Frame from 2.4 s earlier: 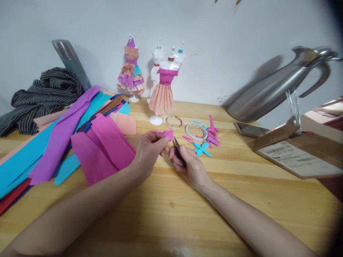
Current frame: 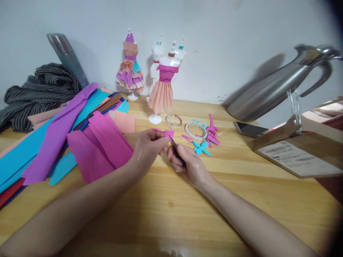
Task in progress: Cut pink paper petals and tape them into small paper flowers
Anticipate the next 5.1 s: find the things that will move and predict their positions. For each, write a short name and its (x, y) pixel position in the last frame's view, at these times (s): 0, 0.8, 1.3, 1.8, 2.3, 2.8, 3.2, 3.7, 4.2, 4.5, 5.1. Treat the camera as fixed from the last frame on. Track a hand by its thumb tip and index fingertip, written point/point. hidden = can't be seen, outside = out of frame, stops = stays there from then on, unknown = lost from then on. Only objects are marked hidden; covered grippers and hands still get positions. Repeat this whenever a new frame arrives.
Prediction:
blue-handled thread snips: (176, 151) (177, 150) (175, 149) (174, 149) (179, 147) (177, 150) (176, 147) (176, 144) (176, 150) stops

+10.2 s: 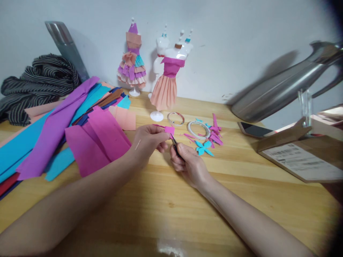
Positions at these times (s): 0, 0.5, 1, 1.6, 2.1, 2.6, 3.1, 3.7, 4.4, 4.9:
small pink paper petal piece: (169, 131) (169, 131) (169, 131) (170, 131) (170, 131) (170, 131) (170, 131) (174, 137) stops
left hand: (170, 135)/(167, 139) (170, 135)/(167, 139) (170, 135)/(167, 139) (172, 135)/(167, 139) (173, 135)/(167, 139) (173, 135)/(168, 139) (173, 135)/(166, 138) (174, 142)/(170, 148) (175, 142)/(171, 148) (175, 143)/(173, 150)

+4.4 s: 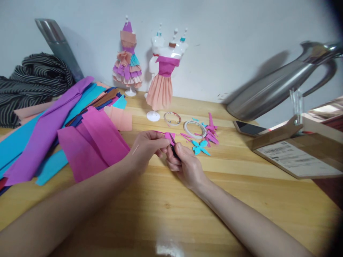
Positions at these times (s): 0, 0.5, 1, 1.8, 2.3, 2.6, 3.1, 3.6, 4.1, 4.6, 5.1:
left hand: (171, 143)/(166, 149) (171, 143)/(169, 150) (171, 143)/(169, 151) (171, 143)/(168, 149) (171, 143)/(170, 148) (167, 134)/(168, 138) (172, 136)/(166, 142) (171, 139)/(166, 144) stops

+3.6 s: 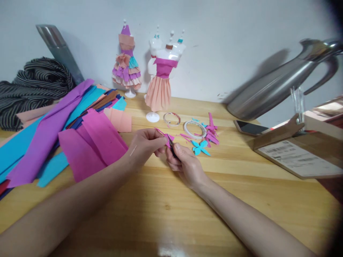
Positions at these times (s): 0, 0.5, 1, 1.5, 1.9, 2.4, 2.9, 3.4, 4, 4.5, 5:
blue-handled thread snips: (171, 148) (172, 147) (171, 147) (172, 147) (171, 147) (172, 147) (184, 145) (162, 146) (185, 132) (192, 132) (189, 134)
small pink paper petal piece: (168, 139) (167, 140) (167, 140) (167, 141) (167, 142) (167, 142) (162, 141) (151, 122) (171, 137) (174, 140) (174, 144)
left hand: (169, 140)/(165, 145) (168, 141)/(164, 145) (169, 141)/(165, 145) (169, 142)/(166, 147) (170, 142)/(168, 149) (170, 143)/(167, 148) (165, 140)/(162, 144) (156, 122)/(153, 128) (167, 147)/(159, 152) (179, 146)/(172, 152) (179, 146)/(172, 153)
right hand: (174, 142)/(172, 158) (174, 143)/(171, 158) (172, 143)/(172, 159) (173, 143)/(171, 159) (173, 144)/(169, 158) (173, 144)/(169, 158) (185, 135)/(178, 148) (161, 147)/(159, 148) (169, 138)/(173, 141) (176, 136)/(176, 138) (175, 138)/(177, 141)

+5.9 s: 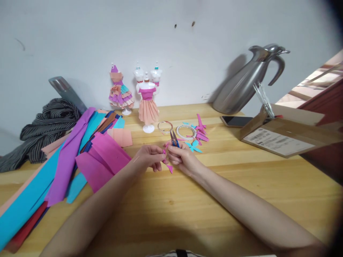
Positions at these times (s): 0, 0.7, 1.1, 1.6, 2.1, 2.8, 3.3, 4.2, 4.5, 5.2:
blue-handled thread snips: (175, 141) (176, 141) (174, 144) (174, 143) (172, 147) (174, 146) (174, 145) (174, 144) (168, 156) (171, 147)
small pink paper petal piece: (166, 151) (166, 150) (164, 150) (163, 153) (162, 152) (163, 151) (164, 154) (160, 150) (154, 144) (161, 146)
left hand: (169, 156)/(165, 156) (165, 156)/(164, 152) (163, 153)/(163, 158) (163, 152)/(161, 157) (164, 151)/(162, 152) (166, 153)/(163, 159) (166, 156)/(162, 158) (160, 150)/(156, 154) (155, 143)/(152, 150) (161, 145)/(160, 150)
right hand: (168, 147)/(168, 148) (165, 146)/(171, 150) (163, 149)/(168, 152) (164, 148)/(171, 153) (161, 153)/(165, 156) (163, 152)/(166, 152) (165, 151)/(165, 153) (164, 148)/(169, 151) (158, 155)/(162, 161) (162, 151)/(165, 152)

